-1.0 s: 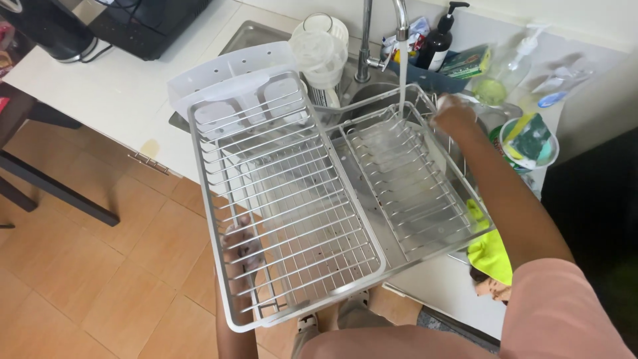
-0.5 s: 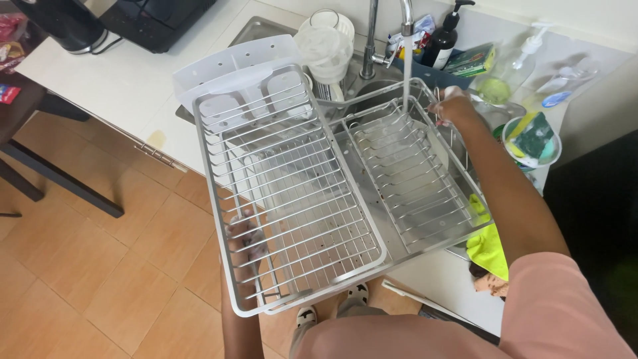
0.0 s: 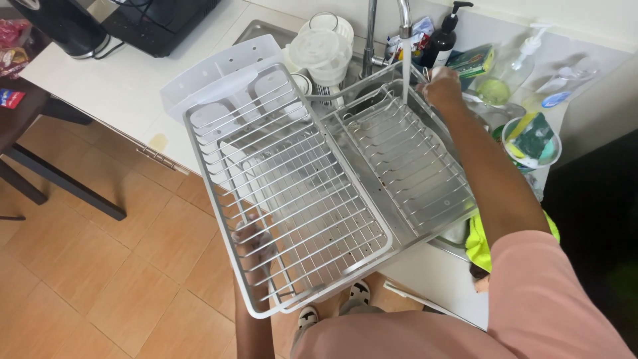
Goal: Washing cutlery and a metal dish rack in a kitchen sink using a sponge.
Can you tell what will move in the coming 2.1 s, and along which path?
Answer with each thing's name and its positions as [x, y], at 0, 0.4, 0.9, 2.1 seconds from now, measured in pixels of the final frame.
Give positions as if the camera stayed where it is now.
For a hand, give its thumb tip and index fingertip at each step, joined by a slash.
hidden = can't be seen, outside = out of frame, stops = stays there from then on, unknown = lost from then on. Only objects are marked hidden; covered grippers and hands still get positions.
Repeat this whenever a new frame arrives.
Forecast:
left hand: [250, 221]/[259, 217] [263, 221]/[265, 215] [263, 217]/[268, 213] [403, 61]/[393, 64]
right hand: [416, 87]/[428, 81] [412, 88]/[424, 83] [414, 91]/[425, 79] [422, 74]/[409, 72]

